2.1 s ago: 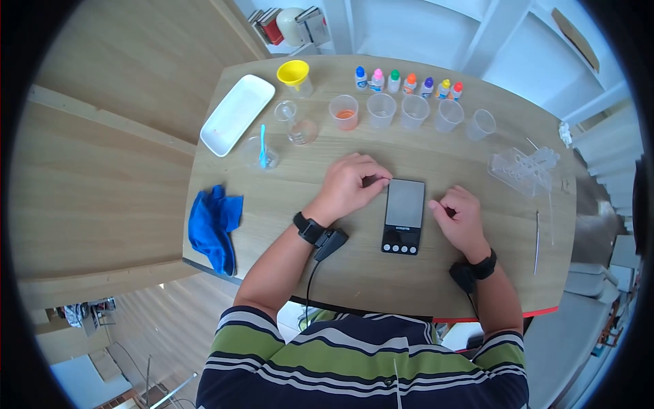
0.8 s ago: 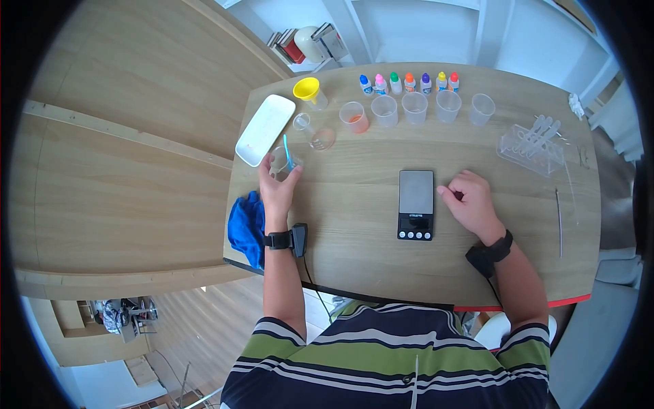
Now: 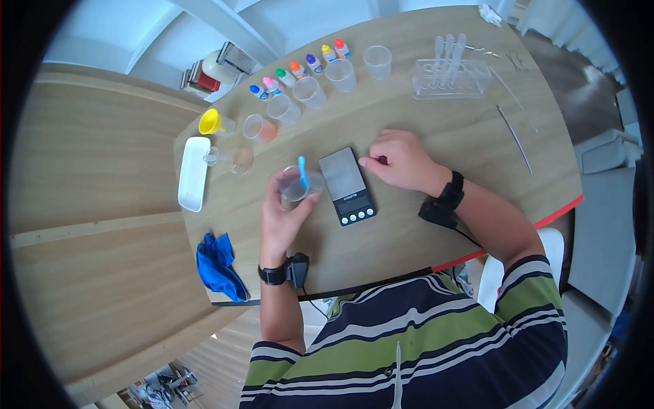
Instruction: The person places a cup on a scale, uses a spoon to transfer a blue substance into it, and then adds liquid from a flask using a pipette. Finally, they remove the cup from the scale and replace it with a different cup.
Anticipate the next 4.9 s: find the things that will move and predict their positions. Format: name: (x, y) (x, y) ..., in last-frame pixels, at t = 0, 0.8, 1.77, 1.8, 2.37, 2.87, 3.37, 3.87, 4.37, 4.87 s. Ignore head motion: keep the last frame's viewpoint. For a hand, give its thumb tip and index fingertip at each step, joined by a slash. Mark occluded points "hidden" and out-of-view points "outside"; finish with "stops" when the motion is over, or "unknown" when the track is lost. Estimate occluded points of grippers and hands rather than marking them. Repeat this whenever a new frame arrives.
clear plastic cup with blue spoon: (298, 183) (327, 166) stops
left hand: (313, 196)/(291, 169) (338, 186)/(321, 149) (299, 152)/(301, 152) (299, 152)/(301, 152) (312, 157)/(311, 156) stops

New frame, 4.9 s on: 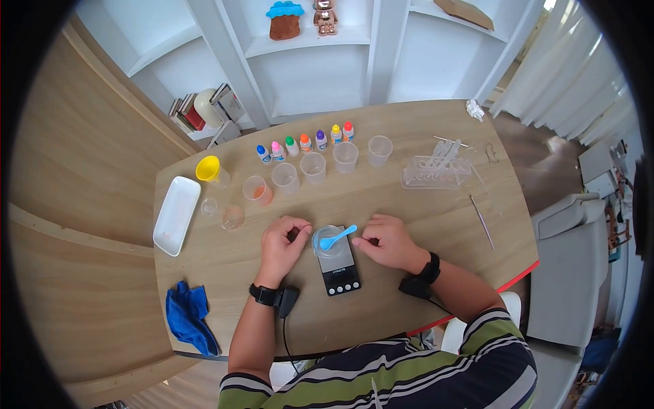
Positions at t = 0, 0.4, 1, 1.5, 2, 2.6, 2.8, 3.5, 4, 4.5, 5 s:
left hand: (308, 229)/(306, 227) (292, 217)/(290, 234) (334, 284)/(338, 302) (348, 288)/(350, 301) (347, 292)/(344, 307) (345, 291)/(342, 305) (343, 288)/(340, 305) (356, 315)/(336, 328) (348, 294)/(336, 312) (341, 287)/(328, 303) (307, 245)/(302, 235)
right hand: (355, 242)/(373, 245) (355, 242)/(372, 244) (335, 308)/(336, 294) (341, 307)/(341, 291) (340, 306)/(343, 294) (336, 307)/(339, 294) (337, 305)/(339, 291) (339, 322)/(332, 299) (339, 309)/(343, 296) (339, 307)/(341, 298) (362, 272)/(368, 267)

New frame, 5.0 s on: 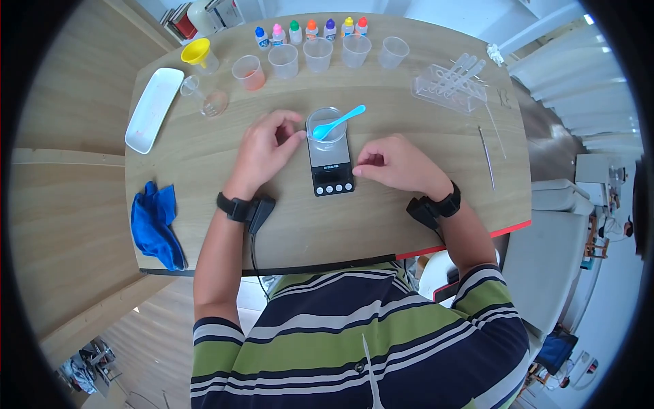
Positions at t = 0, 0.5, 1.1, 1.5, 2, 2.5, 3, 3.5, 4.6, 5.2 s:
left hand: (297, 134)/(294, 122) (302, 145)/(307, 119) (301, 149)/(306, 124) stops
right hand: (359, 173)/(365, 169) (351, 183)/(359, 177) stops

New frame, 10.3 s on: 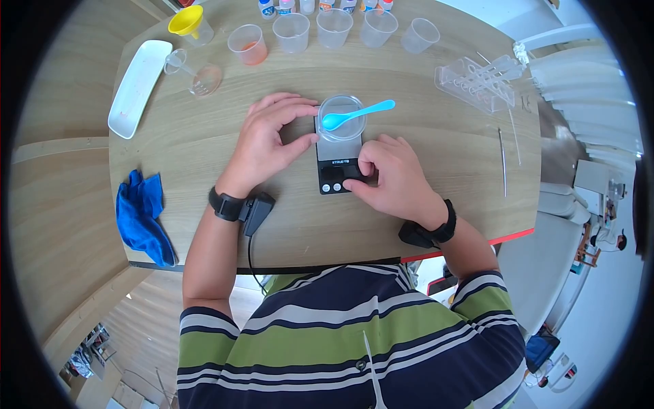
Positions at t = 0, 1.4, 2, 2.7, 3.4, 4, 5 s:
clear plastic cup with blue spoon: (341, 119) (341, 119) (341, 119) (341, 119) (300, 120) (156, 134) (161, 131)
right hand: (351, 186)/(373, 174) (346, 187)/(367, 168) (360, 183)/(375, 169) (394, 126)/(408, 133) (389, 128)/(403, 135) (387, 129)/(401, 136) (385, 131)/(400, 137)

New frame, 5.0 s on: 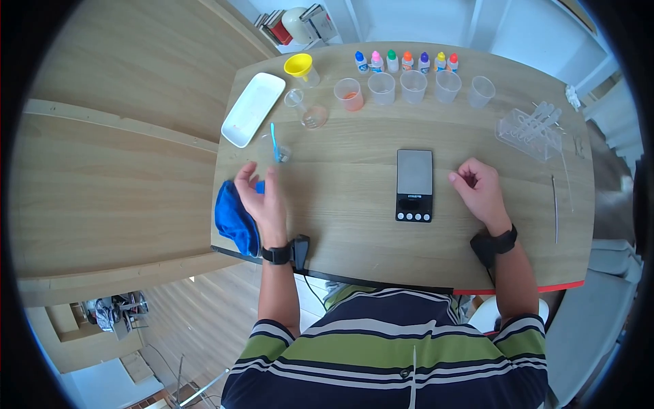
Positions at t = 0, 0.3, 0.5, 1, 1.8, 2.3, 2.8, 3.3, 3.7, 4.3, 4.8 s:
clear flask with small clear funnel: (308, 111) (308, 111) (308, 111) (299, 109) (393, 155) (415, 164) stops
left hand: (271, 169)/(252, 164) (334, 154)/(303, 135) (332, 129)/(292, 116) (313, 102)/(289, 99) (397, 157)/(383, 134) (420, 169)/(409, 145) (417, 172)/(406, 145) (380, 143)/(379, 143) (378, 136)/(378, 138) (381, 147)/(383, 140) (414, 180)/(413, 145)
right hand: (451, 174)/(463, 180) (450, 175)/(462, 180) (450, 175)/(461, 179) (450, 177)/(461, 180) (448, 178)/(460, 180) (448, 178)/(461, 181) (448, 178)/(460, 181) (448, 179)/(460, 182) (449, 175)/(459, 180) (445, 164)/(455, 160) (421, 174)/(419, 162)

